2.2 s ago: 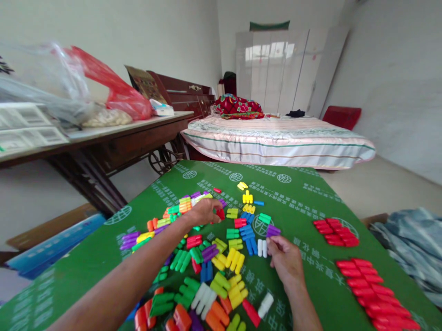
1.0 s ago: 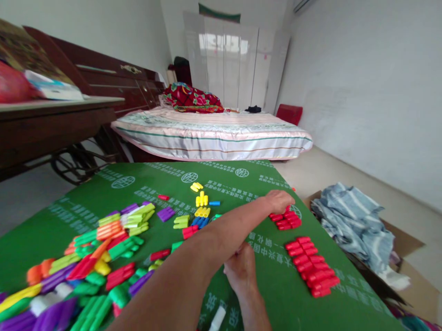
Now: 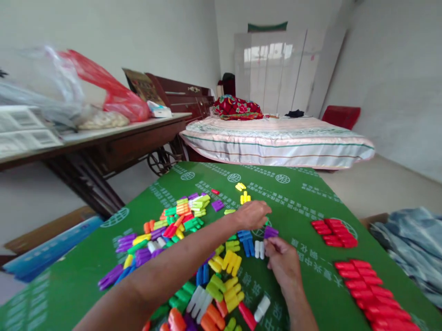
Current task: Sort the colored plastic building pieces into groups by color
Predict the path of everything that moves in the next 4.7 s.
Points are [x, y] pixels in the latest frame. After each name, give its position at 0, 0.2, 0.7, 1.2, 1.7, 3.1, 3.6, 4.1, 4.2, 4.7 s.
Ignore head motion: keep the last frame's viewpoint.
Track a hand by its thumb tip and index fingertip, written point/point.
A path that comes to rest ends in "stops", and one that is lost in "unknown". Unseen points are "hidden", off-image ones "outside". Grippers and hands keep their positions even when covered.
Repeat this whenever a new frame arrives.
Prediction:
small red single peg piece: [215, 191] [215, 191] [237, 194] [261, 198] [322, 218] hidden hidden hidden hidden hidden
narrow red building piece: [216, 233] [216, 233] [216, 233] [216, 233] hidden [216, 236] [227, 216] [309, 216] [317, 217] [333, 219]
left hand: [265, 219]/[268, 218] [228, 212]/[230, 213] [223, 198]/[220, 194] [258, 204]/[259, 200] [318, 222]/[320, 220] [215, 233]/[220, 229] [222, 222]/[229, 224] [304, 219]/[304, 218] [312, 220]/[313, 220] [327, 223]/[328, 226]

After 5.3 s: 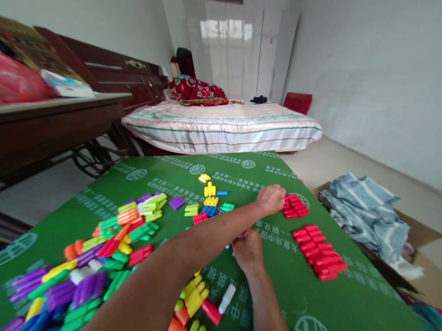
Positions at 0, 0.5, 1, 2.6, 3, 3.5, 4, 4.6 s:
narrow red building piece: [286, 198] [281, 206] [281, 206] hidden hidden hidden hidden hidden
long red building piece: [211, 313] [211, 313] [219, 323] [301, 237] [322, 236] hidden hidden hidden
left hand: [281, 201]/[281, 203] [220, 222]/[218, 226] outside [297, 252]/[294, 250] [316, 247]/[313, 240] unknown

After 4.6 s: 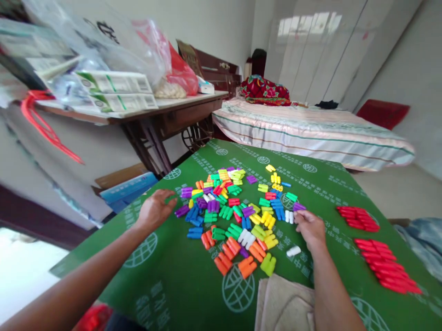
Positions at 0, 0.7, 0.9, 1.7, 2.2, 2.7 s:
right hand: [295, 213]/[293, 213] [295, 214]/[293, 214] [281, 205]/[280, 207] [234, 206]/[229, 205] [235, 208]/[230, 200] [241, 207]/[232, 200]

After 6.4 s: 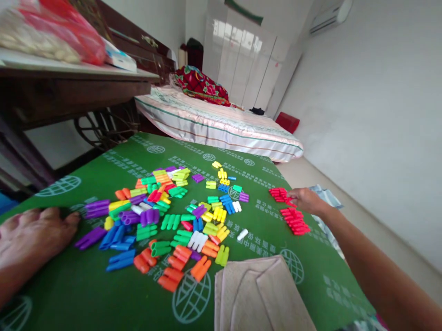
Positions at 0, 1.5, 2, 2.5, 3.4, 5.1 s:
right hand: [285, 201]/[282, 203] [304, 218]/[303, 219] [304, 218]/[302, 218] unknown

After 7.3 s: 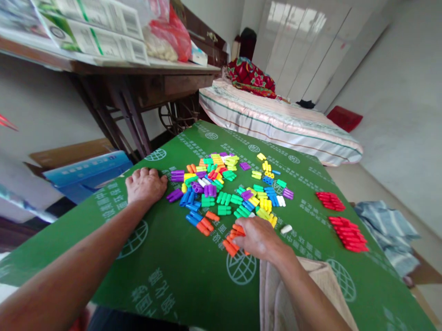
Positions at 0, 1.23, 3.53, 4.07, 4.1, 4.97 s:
orange double-peg building piece: [238, 232] [329, 231] [335, 238] [339, 239] stops
right hand: [238, 240]/[241, 237] [332, 238]/[333, 238] [333, 241]/[336, 237] [277, 240]/[274, 236] [273, 240]/[272, 236] unknown

